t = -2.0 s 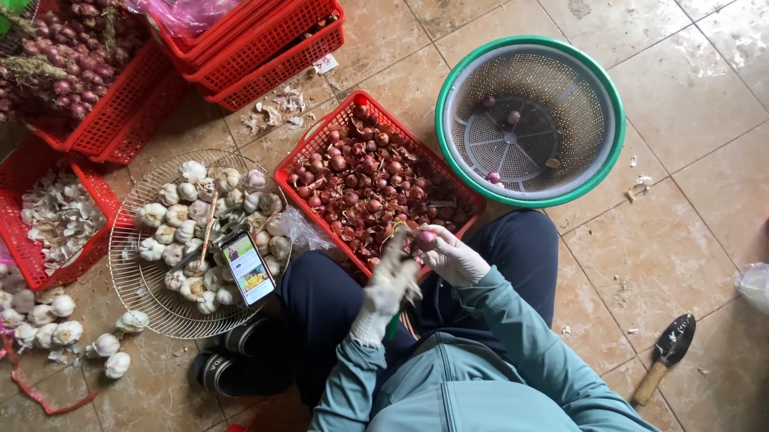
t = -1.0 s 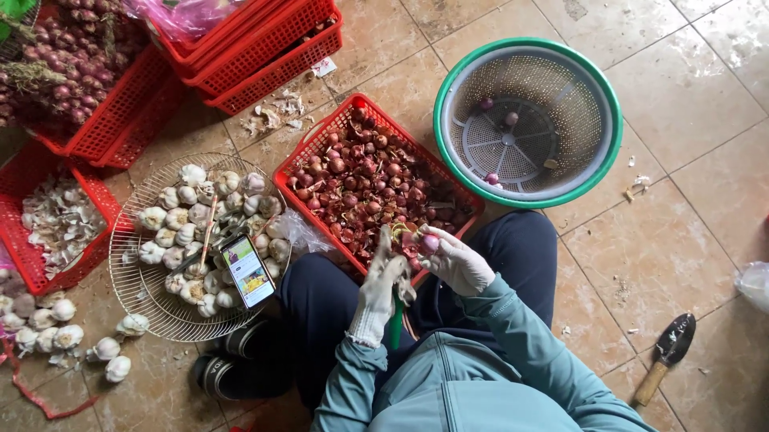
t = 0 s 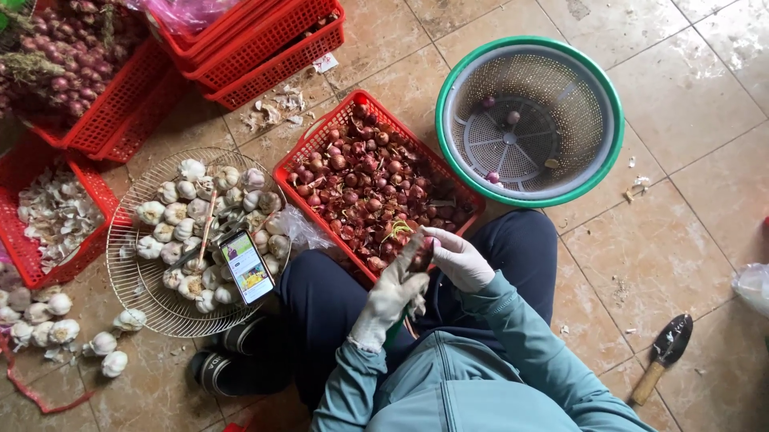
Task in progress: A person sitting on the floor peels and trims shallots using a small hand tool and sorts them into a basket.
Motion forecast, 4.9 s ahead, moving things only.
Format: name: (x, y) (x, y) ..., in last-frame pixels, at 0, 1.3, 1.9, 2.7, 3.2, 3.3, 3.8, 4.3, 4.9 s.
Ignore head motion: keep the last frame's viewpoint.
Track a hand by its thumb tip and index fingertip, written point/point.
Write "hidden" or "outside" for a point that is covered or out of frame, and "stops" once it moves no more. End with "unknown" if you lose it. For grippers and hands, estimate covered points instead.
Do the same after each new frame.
green-handled knife: (410, 286) (417, 275) (406, 295) (418, 295) (415, 287) (418, 277) (406, 298) (401, 299) (399, 298)
small purple shallot: (429, 244) (437, 244) (434, 249) (430, 260) (433, 251) (433, 254) (430, 259) (463, 223) (496, 113)
left hand: (423, 266)/(413, 228) (431, 264)/(424, 237) (421, 275)/(419, 246) (429, 267)/(422, 239) (430, 273)/(421, 238) (436, 270)/(425, 235) (420, 267)/(412, 236) (398, 257)/(388, 232) (405, 258)/(391, 238)
right hand: (430, 247)/(424, 226) (436, 242)/(434, 234) (430, 249)/(425, 230) (429, 249)/(438, 230) (436, 246)/(435, 227) (434, 248)/(436, 229) (435, 249)/(437, 230) (465, 223)/(462, 201) (428, 251)/(432, 235)

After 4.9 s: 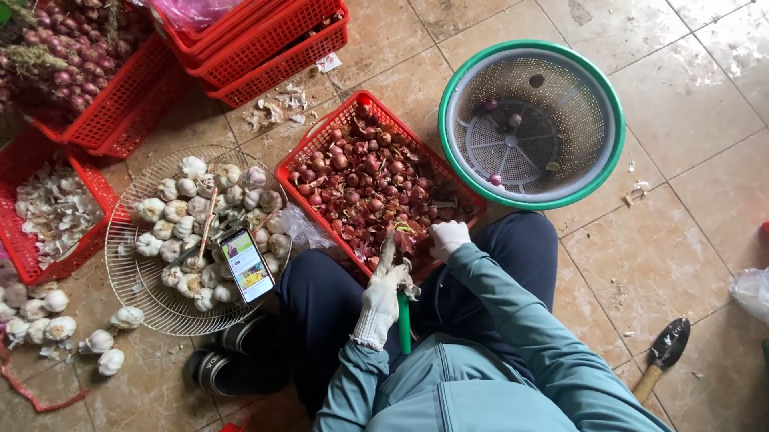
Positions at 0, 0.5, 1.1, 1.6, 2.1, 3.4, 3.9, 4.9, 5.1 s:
green-handled knife: (401, 298) (407, 300) (415, 282) (414, 293) (395, 285) (431, 267) (394, 288) (426, 263) (401, 282)
left hand: (408, 258)/(394, 238) (413, 265)/(413, 233) (430, 272)/(421, 235) (424, 258)/(422, 239) (411, 255)/(406, 234) (446, 268)/(445, 243) (412, 257)/(406, 235) (439, 259)/(433, 233) (411, 248)/(402, 223)
right hand: (430, 251)/(433, 235) (422, 255)/(421, 232) (431, 246)/(431, 227) (431, 250)/(433, 231) (439, 252)/(428, 238) (444, 242)/(437, 233) (443, 243)/(432, 232) stops

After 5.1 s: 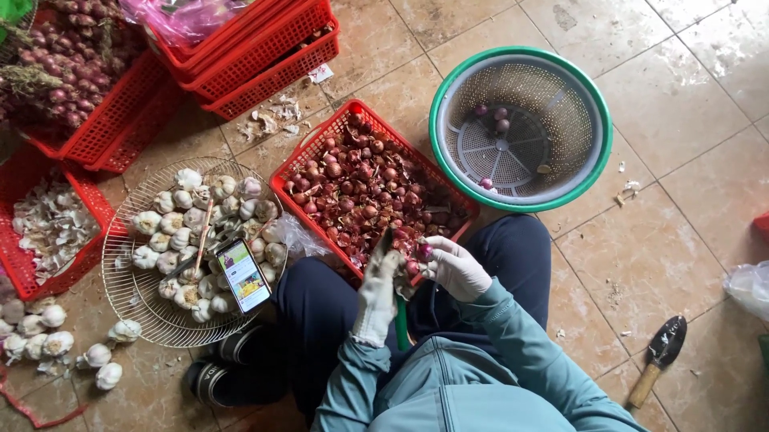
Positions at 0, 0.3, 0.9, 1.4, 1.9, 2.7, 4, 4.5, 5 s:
green-handled knife: (394, 286) (398, 298) (406, 301) (398, 292) (402, 292) (399, 294) (400, 293) (410, 268) (393, 289)
small dark red shallot: (424, 251) (429, 250) (419, 253) (425, 249) (423, 257) (424, 251) (515, 126) stops
left hand: (403, 251)/(393, 227) (412, 271)/(404, 232) (408, 261)/(407, 250) (420, 271)/(405, 234) (405, 261)/(398, 237) (408, 258)/(400, 237) (410, 265)/(402, 234) (423, 267)/(412, 238) (407, 263)/(402, 235)
right hand: (432, 250)/(427, 241) (428, 252)/(425, 237) (419, 264)/(418, 242) (428, 255)/(421, 237) (429, 262)/(420, 241) (431, 255)/(426, 239) (413, 246)/(416, 231) (418, 247)/(424, 236) (426, 250)/(416, 239)

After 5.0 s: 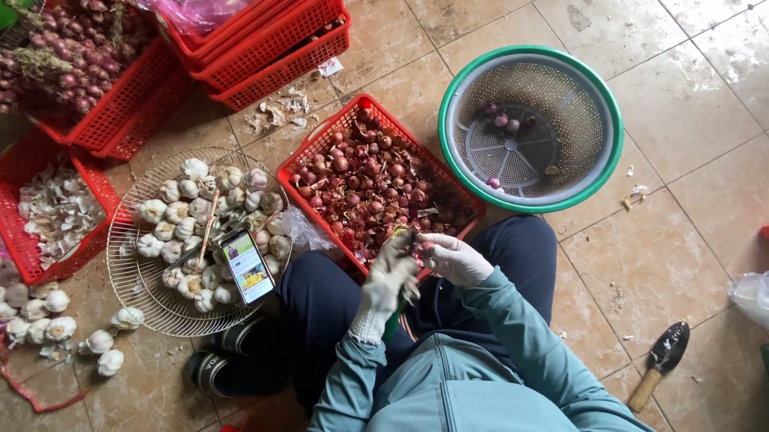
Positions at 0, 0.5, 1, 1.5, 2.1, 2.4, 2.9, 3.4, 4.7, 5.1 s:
green-handled knife: (399, 286) (418, 267) (407, 296) (406, 297) (409, 303) (420, 275) (409, 300) (416, 287) (392, 287) (394, 290)
small reddish shallot: (422, 250) (427, 248) (432, 247) (427, 252) (429, 253) (434, 246) (428, 252) (431, 245) (524, 137) (524, 137)
round pink-purple shallot: hidden hidden hidden hidden hidden hidden hidden hidden (416, 252) (423, 238)
left hand: (414, 259)/(409, 232) (430, 266)/(424, 233) (423, 276)/(418, 236) (408, 259)/(403, 245) (427, 280)/(423, 242) (434, 272)/(427, 241) (411, 265)/(410, 243) (428, 267)/(418, 238) (398, 247)/(383, 232) (404, 257)/(387, 236)
right hand: (433, 247)/(423, 236) (437, 244)/(433, 235) (429, 253)/(428, 236) (426, 254)/(423, 242) (430, 256)/(427, 241) (434, 249)/(433, 239) (433, 252)/(429, 235) (433, 249)/(435, 237) (414, 262)/(414, 248) (422, 245)/(419, 229)

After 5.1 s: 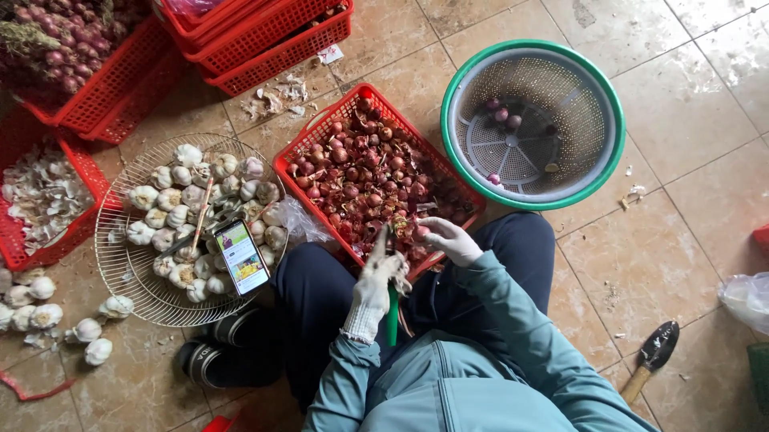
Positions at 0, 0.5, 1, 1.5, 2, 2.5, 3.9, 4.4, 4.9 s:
green-handled knife: (392, 286) (403, 278) (401, 287) (417, 269) (398, 284) (417, 262) (401, 293) (403, 293) (410, 279)
left hand: (403, 252)/(386, 230) (423, 259)/(416, 235) (409, 257)/(403, 225) (436, 259)/(427, 225) (412, 253)/(412, 237) (431, 259)/(430, 235) (418, 264)/(416, 227) (419, 265)/(413, 229) (424, 264)/(418, 232)
right hand: (420, 240)/(417, 223) (420, 252)/(423, 225) (437, 238)/(427, 219) (428, 239)/(424, 225) (428, 249)/(421, 229) (428, 244)/(424, 225) (433, 245)/(429, 224) stops

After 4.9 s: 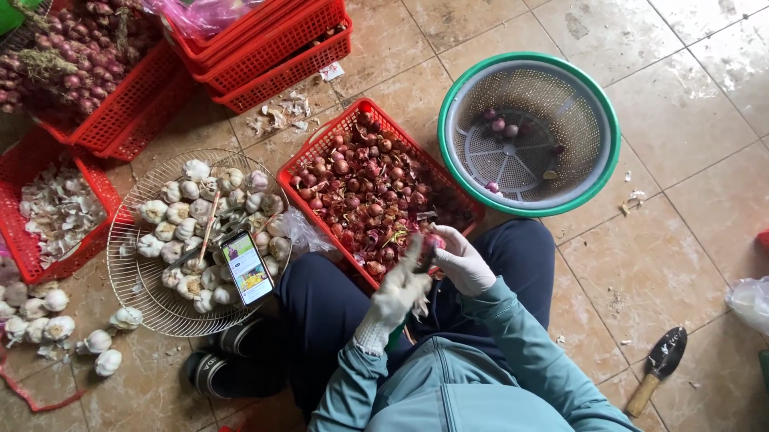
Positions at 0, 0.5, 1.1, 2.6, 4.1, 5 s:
green-handled knife: (411, 286) (419, 272) (403, 287) (399, 299) stops
left hand: (424, 270)/(418, 239) (427, 269)/(425, 248) (416, 268)/(415, 237) (408, 269)/(408, 238) (414, 269)/(414, 237) (415, 273)/(419, 241)

